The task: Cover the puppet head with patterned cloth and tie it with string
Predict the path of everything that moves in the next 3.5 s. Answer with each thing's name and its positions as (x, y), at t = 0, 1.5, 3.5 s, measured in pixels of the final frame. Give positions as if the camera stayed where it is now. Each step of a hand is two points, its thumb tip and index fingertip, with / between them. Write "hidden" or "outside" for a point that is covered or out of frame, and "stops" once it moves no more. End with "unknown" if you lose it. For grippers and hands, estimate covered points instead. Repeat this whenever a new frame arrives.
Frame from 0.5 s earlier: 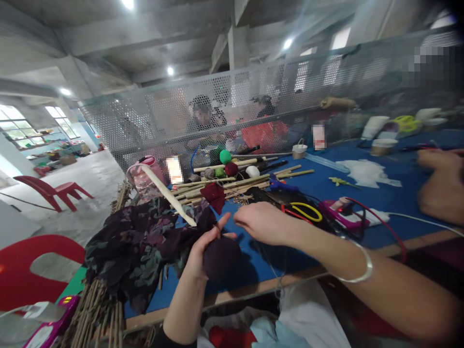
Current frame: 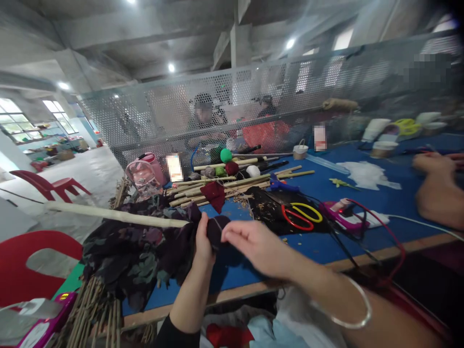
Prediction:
stick puppet with dark patterned cloth: hidden (196, 229) (200, 254)
thin gray string: (219, 227) (228, 261) (242, 243)
right hand: (227, 237)/(229, 251) (233, 258)/(244, 281) (287, 219)/(293, 248)

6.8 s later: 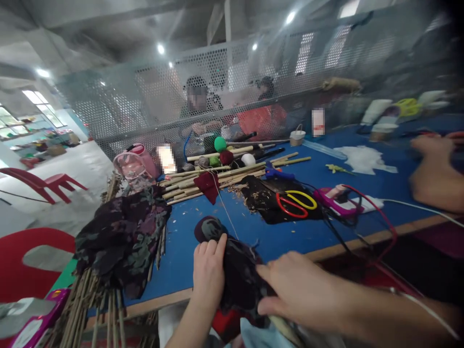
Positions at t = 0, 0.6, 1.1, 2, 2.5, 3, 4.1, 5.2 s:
stick puppet with dark patterned cloth: (238, 273) (230, 267) (232, 272) (228, 268) (230, 272) (233, 278) (232, 274) (230, 274)
thin gray string: (254, 248) (229, 251) (208, 254) (221, 233) (210, 232) hidden (222, 241) (221, 244)
left hand: (217, 253)/(225, 235) (203, 251)/(206, 237) (199, 257)/(199, 253) (205, 236)/(212, 239) (197, 231)/(205, 232) (230, 222)/(239, 222) (219, 244)/(223, 237) (213, 247)/(217, 251)
right hand: (250, 294)/(255, 278) (216, 249)/(219, 238) (218, 249)/(224, 244) (229, 240)/(226, 237) (219, 246)/(217, 251) (221, 249)/(213, 255) (226, 240)/(226, 248) (226, 245)/(226, 251)

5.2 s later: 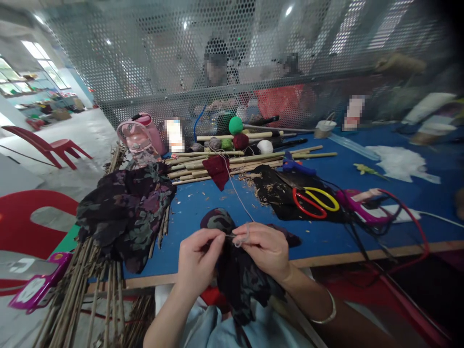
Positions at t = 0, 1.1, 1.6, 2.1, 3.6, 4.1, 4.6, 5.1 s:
stick puppet with dark patterned cloth: (238, 269) (244, 266) (244, 266) (245, 255) (254, 272) stops
thin gray string: (232, 237) (227, 228) (226, 222) (224, 217) (229, 218) (222, 220) (229, 229) (236, 230)
left hand: (222, 238)/(225, 242) (211, 235)/(216, 240) (229, 231)/(232, 232) (222, 221)/(225, 233) (207, 203)/(208, 199) (231, 232)/(229, 218) (234, 238)/(239, 238) (231, 235)/(234, 242)
right hand: (237, 239)/(236, 245) (245, 195)/(250, 211) (212, 220)/(217, 235) (219, 217)/(211, 203) (237, 221)/(232, 230) (237, 228)/(232, 234) (235, 229)/(235, 227) (247, 246)/(242, 251)

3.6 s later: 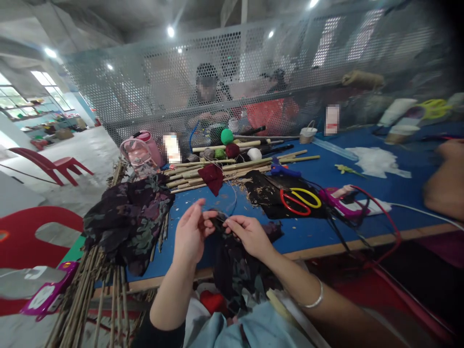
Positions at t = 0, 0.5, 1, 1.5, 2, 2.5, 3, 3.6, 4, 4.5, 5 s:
stick puppet with dark patterned cloth: (239, 259) (233, 255) (233, 255) (233, 255) (233, 255) (233, 255) (233, 255) (232, 250) (232, 260) (248, 225) (211, 245)
thin gray string: (220, 218) (215, 221) (220, 228) (227, 228) (224, 234) (224, 232) (222, 228) (225, 227) (224, 231) hidden hidden
left hand: (200, 206)/(202, 203) (223, 231)/(221, 219) (225, 235)/(230, 236) (222, 232)/(226, 239) (223, 236)/(227, 242) (223, 235)/(227, 240) (208, 233)/(210, 242) (211, 223)/(206, 214) (212, 222)/(209, 212) (213, 207)/(211, 197) (200, 196)/(211, 203)
right hand: (228, 220)/(224, 229) (226, 226)/(224, 232) (226, 227)/(227, 226) (236, 241)/(232, 245) (226, 237)/(227, 241) (229, 232)/(226, 236) (238, 218)/(240, 227) (230, 215)/(234, 225) (231, 220)/(232, 226) (242, 211)/(245, 192) (249, 228)/(259, 193)

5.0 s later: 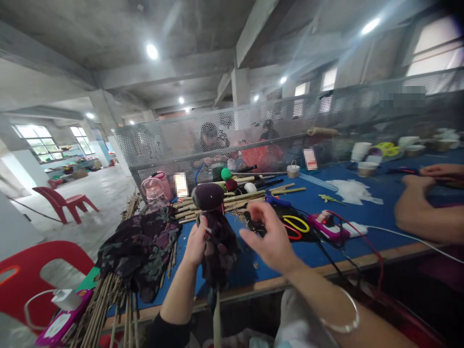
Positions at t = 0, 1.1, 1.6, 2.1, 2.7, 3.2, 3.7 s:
stick puppet with dark patterned cloth: (216, 244) (214, 268) (221, 261) (229, 252) (228, 269) (227, 266) hidden
left hand: (207, 215)/(216, 224) (211, 257)/(212, 258) unknown
right hand: (241, 233)/(245, 210) (232, 217)/(220, 213) (232, 237)/(235, 246) (222, 233)/(217, 227) (226, 235)/(233, 240) (229, 228)/(241, 236) (286, 226)/(283, 221)

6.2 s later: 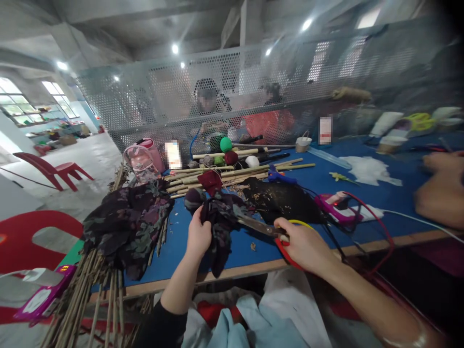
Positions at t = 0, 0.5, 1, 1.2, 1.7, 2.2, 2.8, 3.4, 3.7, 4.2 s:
stick puppet with dark patterned cloth: (221, 215) (228, 214) (236, 203) (225, 210) (226, 214) (226, 210) (230, 209) (229, 212) (225, 213) (222, 217)
scissors with red and yellow handles: (279, 237) (264, 263) (229, 263) (254, 260) (263, 254) (269, 249) (255, 232) (252, 234) (249, 233) (248, 231)
left hand: (212, 224)/(206, 207) (222, 235)/(214, 209) (214, 209)/(214, 190) (218, 271)/(208, 259) (203, 251)/(210, 232) (204, 206)/(208, 204) (223, 226)/(229, 225) (226, 233)/(233, 231) (224, 229)/(229, 228) (226, 237)/(234, 235)
right hand: (280, 240)/(275, 234) (258, 272)/(262, 262) (211, 254)/(223, 252) (240, 253)/(240, 255) (251, 257)/(249, 248) (266, 234)/(254, 258) (244, 207)/(242, 240) (241, 213)/(241, 242) (235, 214)/(240, 241) (229, 210)/(246, 235)

